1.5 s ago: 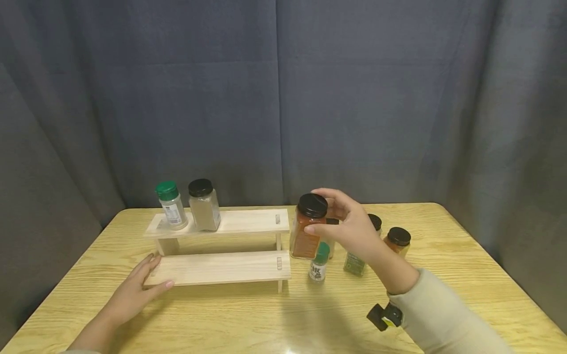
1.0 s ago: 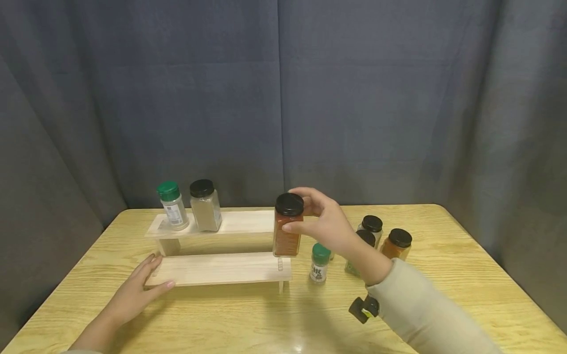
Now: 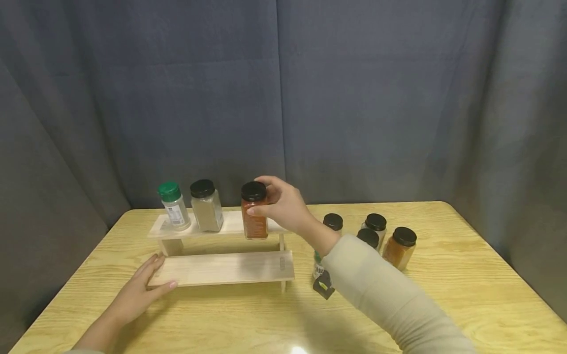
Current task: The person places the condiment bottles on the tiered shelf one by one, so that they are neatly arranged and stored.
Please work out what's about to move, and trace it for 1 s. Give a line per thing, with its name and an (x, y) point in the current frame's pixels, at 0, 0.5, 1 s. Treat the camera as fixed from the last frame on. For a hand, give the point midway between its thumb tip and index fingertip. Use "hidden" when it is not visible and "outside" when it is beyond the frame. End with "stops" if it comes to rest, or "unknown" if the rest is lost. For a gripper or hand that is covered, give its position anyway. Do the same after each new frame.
black-lidded jar of red spice: (254, 209) (246, 205) (242, 203)
right hand: (254, 195) (247, 190) (242, 189)

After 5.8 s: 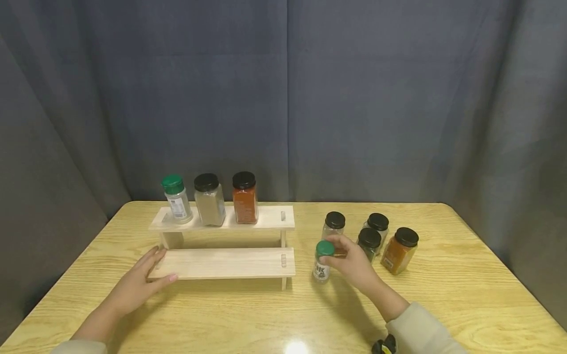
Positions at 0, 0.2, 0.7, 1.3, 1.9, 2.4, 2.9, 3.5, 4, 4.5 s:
green-capped shaker with black characters on label: (323, 262) (323, 262) (323, 257) (319, 246) (304, 228) (294, 213) (284, 204) (276, 199) stops
right hand: (321, 244) (321, 245) (322, 239) (319, 227) (304, 209) (295, 194) (284, 186) (276, 181) (275, 181) (281, 181)

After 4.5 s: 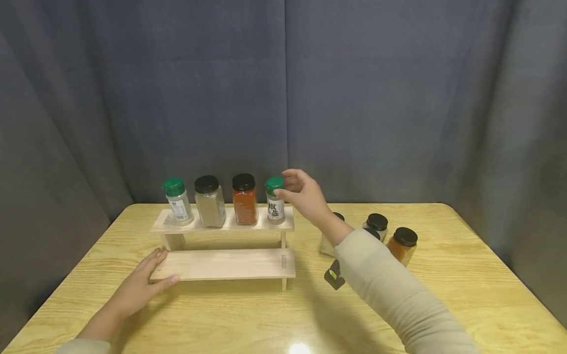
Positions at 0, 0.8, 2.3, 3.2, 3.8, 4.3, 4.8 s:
right hand: (280, 182) (312, 186) (398, 212) (406, 232) (398, 235) stops

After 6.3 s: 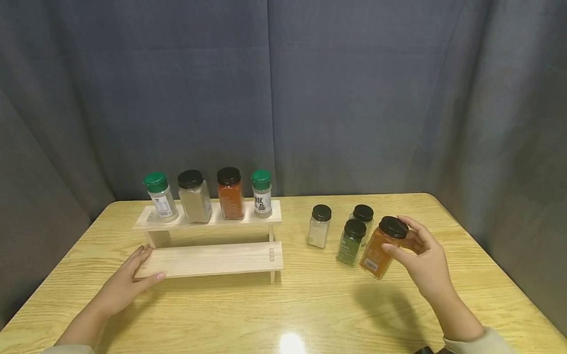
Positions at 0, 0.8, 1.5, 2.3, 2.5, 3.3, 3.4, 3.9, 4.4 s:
black-lidded jar of orange spice: (383, 248) (334, 246) (286, 245) (237, 245) (227, 245) (193, 243) (191, 243) (176, 246) (166, 248)
right hand: (386, 226) (337, 225) (292, 223) (241, 225) (232, 224) (196, 224) (193, 223) (178, 228) (169, 230)

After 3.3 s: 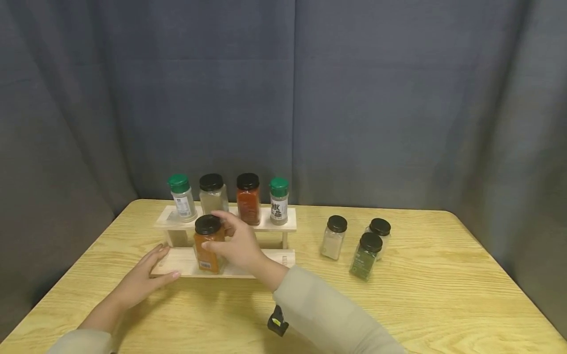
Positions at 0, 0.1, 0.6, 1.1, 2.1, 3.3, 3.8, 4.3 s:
black-lidded jar of orange spice: (209, 244) (207, 244) (192, 246) (182, 247) stops
right hand: (213, 225) (210, 225) (196, 228) (187, 230) (183, 230) (233, 228) (268, 229) (302, 232)

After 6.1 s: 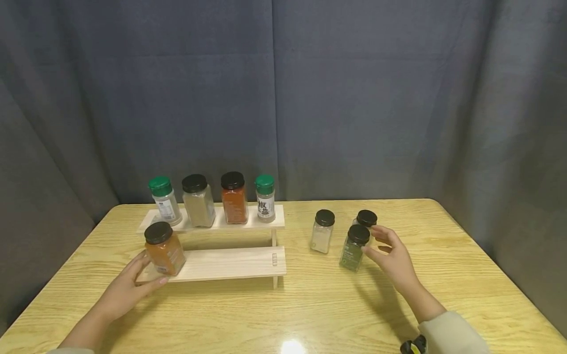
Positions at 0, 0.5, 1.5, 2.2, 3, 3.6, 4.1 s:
black-lidded jar of green herbs: (354, 247) (354, 247) (350, 249) (350, 247) (328, 250) (299, 251) (274, 251)
right hand: (363, 233) (357, 233) (352, 236) (352, 235) (332, 237) (304, 235) (280, 235)

